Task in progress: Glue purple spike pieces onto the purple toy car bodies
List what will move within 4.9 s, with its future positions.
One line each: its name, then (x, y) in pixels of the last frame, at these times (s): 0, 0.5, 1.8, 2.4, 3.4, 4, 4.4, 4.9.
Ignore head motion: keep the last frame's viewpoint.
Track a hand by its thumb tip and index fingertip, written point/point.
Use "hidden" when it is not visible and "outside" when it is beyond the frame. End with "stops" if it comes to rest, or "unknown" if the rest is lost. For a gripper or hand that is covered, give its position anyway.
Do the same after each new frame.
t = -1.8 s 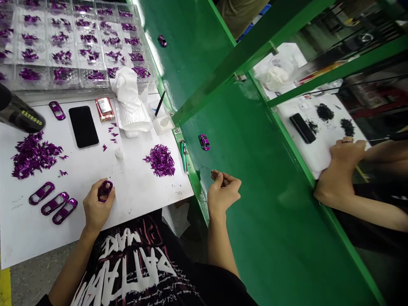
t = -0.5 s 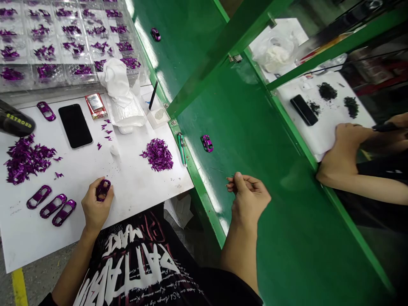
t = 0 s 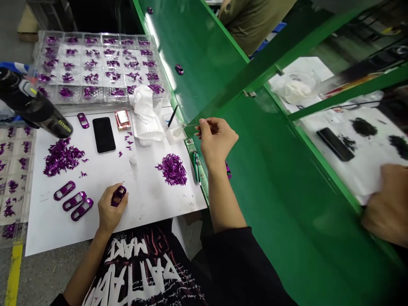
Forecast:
purple toy car body: (118, 196) (120, 195) (309, 160) hidden hidden hidden hidden hidden
purple toy car body: (228, 171) (228, 171) (213, 179) (113, 201) (112, 184) (114, 183) (113, 183) (119, 191)
white glue bottle: (133, 161) (133, 161) (133, 161) (133, 161) (160, 198) (153, 197) (166, 176) (138, 161)
left hand: (126, 193)/(122, 185) (126, 194)/(123, 185) (143, 193)/(146, 186) (133, 192)/(132, 180) (132, 188)/(128, 169) (133, 187)/(129, 169) (129, 184)/(128, 171) (135, 191)/(134, 182)
right hand: (202, 118)/(200, 123) (194, 117)/(193, 123) (201, 183)/(207, 182) (130, 165)/(137, 153) (141, 193)/(148, 199) (136, 191)/(143, 201) (155, 169)/(151, 170) (150, 164)/(149, 160)

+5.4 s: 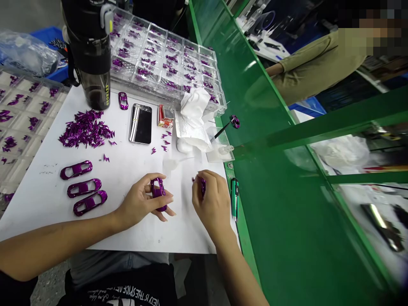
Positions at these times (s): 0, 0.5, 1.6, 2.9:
purple toy car body: (159, 193) (156, 186) (154, 186) (151, 185)
left hand: (173, 195)/(166, 180) (159, 172)/(160, 172) (161, 176)/(162, 179) (145, 167)/(155, 170)
right hand: (196, 180)/(193, 176) (190, 181)/(184, 176) (160, 191)/(156, 185) (155, 204)/(153, 195)

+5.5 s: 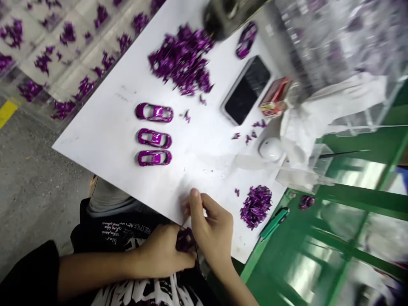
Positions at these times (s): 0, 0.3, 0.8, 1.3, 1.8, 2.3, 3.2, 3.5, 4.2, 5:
purple toy car body: (186, 241) (221, 238) (249, 180) (249, 177) (248, 177) (245, 173) (241, 210) (244, 201) (253, 184) (254, 197)
white glue bottle: (245, 162) (245, 162) (364, 247) (297, 242) (296, 238) (311, 182) hidden hidden (285, 170) (285, 170)
small purple spike piece: (187, 116) (187, 116) (187, 116) (187, 116) (187, 116) (187, 116) (251, 129) (287, 137) (279, 199) hidden
left hand: (201, 262)/(198, 247) (246, 259)/(235, 228) (301, 208)/(267, 158) (297, 205)/(267, 161) (293, 202)/(268, 164) (266, 192)/(267, 163) (247, 233)/(272, 227) (257, 233)/(274, 209) (273, 209)/(268, 167) (253, 212)/(287, 178)
right hand: (200, 191)/(193, 212) (265, 171)/(274, 167) outside (340, 236)/(313, 249) (324, 225)/(292, 223) (352, 192)/(326, 175) (195, 111)/(196, 117) (301, 139)/(288, 138) (281, 207)/(284, 198) (261, 205)/(276, 192)

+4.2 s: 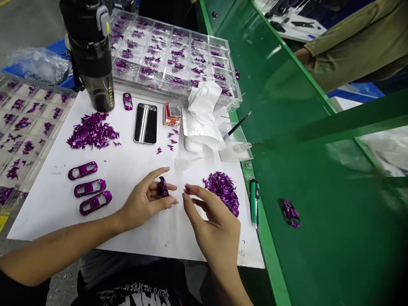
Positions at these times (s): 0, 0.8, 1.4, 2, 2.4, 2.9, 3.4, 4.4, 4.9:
purple toy car body: (163, 187) (164, 199) (163, 193) (162, 191) (163, 191) (161, 192) (158, 190) (167, 205) outside
purple toy car body: (290, 212) (290, 212) (290, 212) (290, 212) (290, 212) (290, 212) (290, 212) (290, 212) outside
thin metal needle tool: hidden hidden hidden (185, 187) (175, 187) (178, 185) (224, 187) hidden hidden
left hand: (176, 200)/(170, 169) (173, 209)/(175, 173) (168, 199)/(171, 186) (154, 195)/(164, 190) (155, 194)/(164, 188) (166, 197)/(165, 188) (168, 194)/(165, 185) (182, 219)/(180, 199) (179, 206)/(178, 185)
right hand: (184, 196)/(182, 187) (168, 201)/(169, 187) (255, 153)/(257, 147) (211, 180)/(219, 173) (183, 182)/(187, 175) (188, 186)/(193, 179) (261, 186)/(274, 185) (179, 232)/(181, 214) (370, 291)/(369, 295)

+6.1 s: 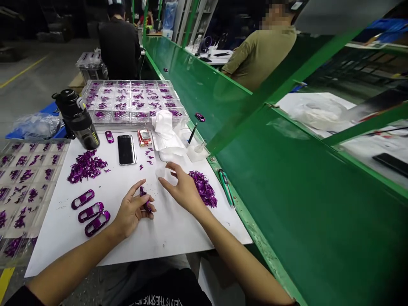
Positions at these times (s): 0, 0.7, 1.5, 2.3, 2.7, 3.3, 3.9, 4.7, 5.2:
purple toy car body: (145, 201) (140, 193) (141, 192) (143, 198) (140, 202) (134, 195) (139, 192) (140, 193) (142, 197)
white glue bottle: (163, 174) (180, 203) (187, 206) (172, 180) stops
small purple spike piece: (174, 194) (174, 194) (174, 194) (174, 194) (173, 194) (144, 192) (145, 188) hidden hidden
left hand: (151, 193)/(146, 181) (152, 193)/(145, 182) (152, 192)/(146, 181) (151, 195)/(144, 181) (152, 200)/(145, 192) (131, 180)/(136, 182) (137, 179)/(142, 182) (138, 182)/(142, 183) (139, 187)/(144, 185)
right hand: (160, 176)/(163, 168) (162, 191)/(171, 205) (163, 195)/(166, 202) (170, 185)/(169, 180) (173, 196)/(170, 197) (142, 193)/(143, 190) (149, 191)/(141, 182) (141, 195)/(133, 186) (138, 196)/(138, 193)

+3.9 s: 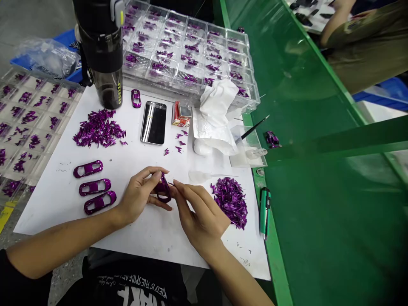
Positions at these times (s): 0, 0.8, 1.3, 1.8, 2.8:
purple toy car body: (162, 187) (161, 188) (162, 193) (147, 271) (141, 257)
left hand: (164, 170)/(167, 174) (164, 174)/(167, 175) (165, 181)/(169, 179) (158, 299)/(149, 240) (154, 277)/(153, 263)
right hand: (177, 191)/(173, 180) (163, 191)/(157, 179) (157, 190)/(157, 185) (147, 285)/(145, 255) (130, 258)/(140, 243)

